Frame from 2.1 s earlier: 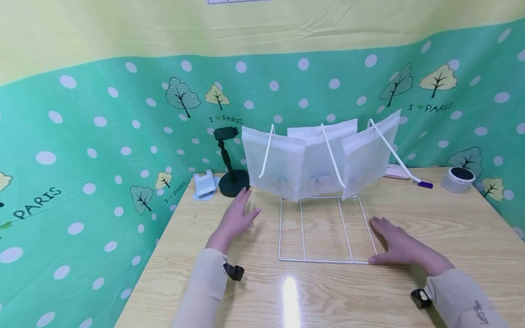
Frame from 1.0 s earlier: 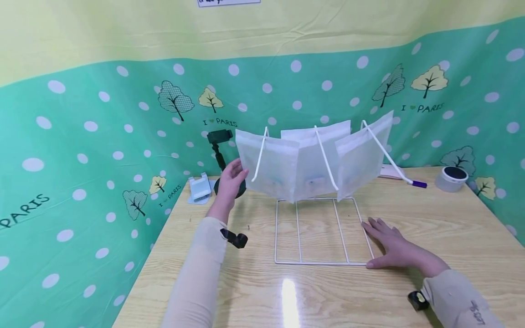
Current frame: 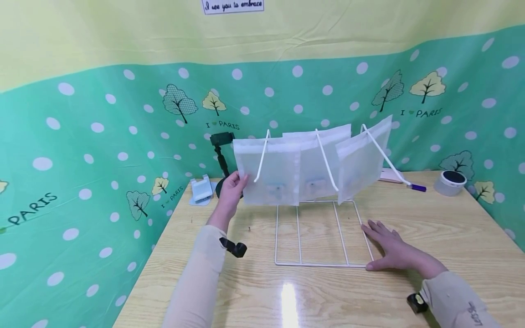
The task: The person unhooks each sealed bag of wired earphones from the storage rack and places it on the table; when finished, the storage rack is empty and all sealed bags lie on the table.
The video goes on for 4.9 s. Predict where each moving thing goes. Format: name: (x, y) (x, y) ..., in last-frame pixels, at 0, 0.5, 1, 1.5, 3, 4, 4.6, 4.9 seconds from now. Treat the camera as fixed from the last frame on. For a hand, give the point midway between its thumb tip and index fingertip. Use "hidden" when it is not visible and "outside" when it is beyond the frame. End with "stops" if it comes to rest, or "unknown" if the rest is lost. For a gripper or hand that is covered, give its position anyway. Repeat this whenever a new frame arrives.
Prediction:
translucent white sealed earphone bag: (267, 172) (267, 174) (267, 178) (265, 187) (255, 211) (209, 213) (234, 221) (241, 225)
left hand: (245, 174) (243, 178) (242, 183) (240, 192) (228, 216) (179, 222) (209, 224) (216, 225)

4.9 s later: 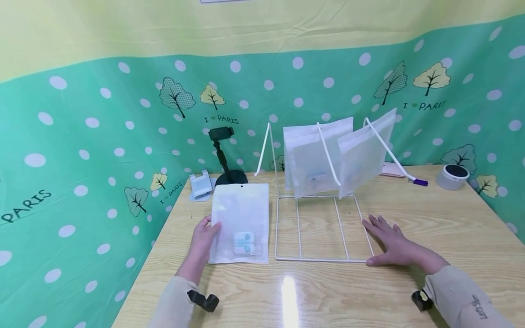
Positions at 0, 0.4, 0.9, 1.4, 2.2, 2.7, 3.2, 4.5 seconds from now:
translucent white sealed earphone bag: (240, 223) (246, 229) (251, 230) (244, 233) stops
left hand: (215, 222) (221, 224) (221, 224) (220, 226) (240, 202) (267, 191) (285, 182) (299, 173)

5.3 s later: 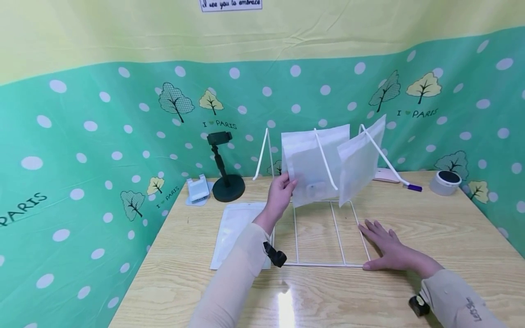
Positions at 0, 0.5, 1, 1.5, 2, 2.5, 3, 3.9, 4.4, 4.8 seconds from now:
translucent white sealed earphone bag: (317, 169) (318, 173) (319, 178) (321, 184) (322, 195) (326, 205) (330, 217) (287, 204) (193, 182) (180, 217)
left hand: (296, 178) (294, 181) (292, 185) (292, 193) (291, 203) (293, 211) (292, 223) (246, 212) (165, 205) unknown

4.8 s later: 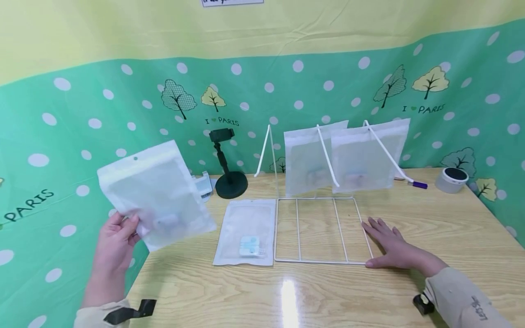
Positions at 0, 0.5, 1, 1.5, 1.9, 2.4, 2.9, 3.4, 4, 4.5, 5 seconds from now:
translucent white sealed earphone bag: (178, 221) (174, 234) (185, 239) stops

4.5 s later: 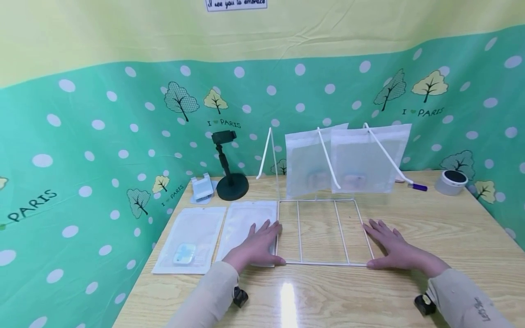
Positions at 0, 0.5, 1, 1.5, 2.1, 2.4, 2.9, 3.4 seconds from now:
translucent white sealed earphone bag: (369, 159) (369, 159) (369, 159) (370, 162) (372, 165) (375, 169) (382, 182) (395, 199)
right hand: (365, 245) (388, 220) (404, 174) unknown

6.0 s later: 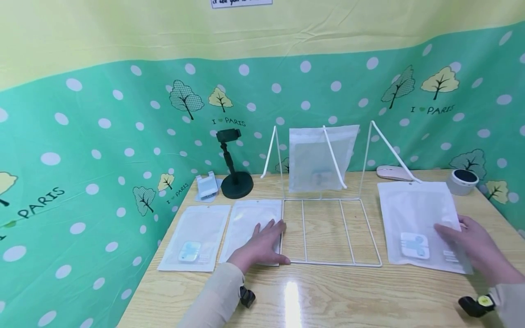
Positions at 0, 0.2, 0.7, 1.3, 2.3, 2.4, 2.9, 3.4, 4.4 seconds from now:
translucent white sealed earphone bag: (422, 225) (417, 227) (410, 231) (397, 234) stops
translucent white sealed earphone bag: (321, 159) (321, 159) (321, 159) (321, 159) (321, 159) (321, 159) (321, 159) (321, 159) (331, 165)
right hand: (450, 221) (443, 220) (433, 221) (434, 225) (385, 194) (379, 191) (355, 177) (345, 167) (349, 172)

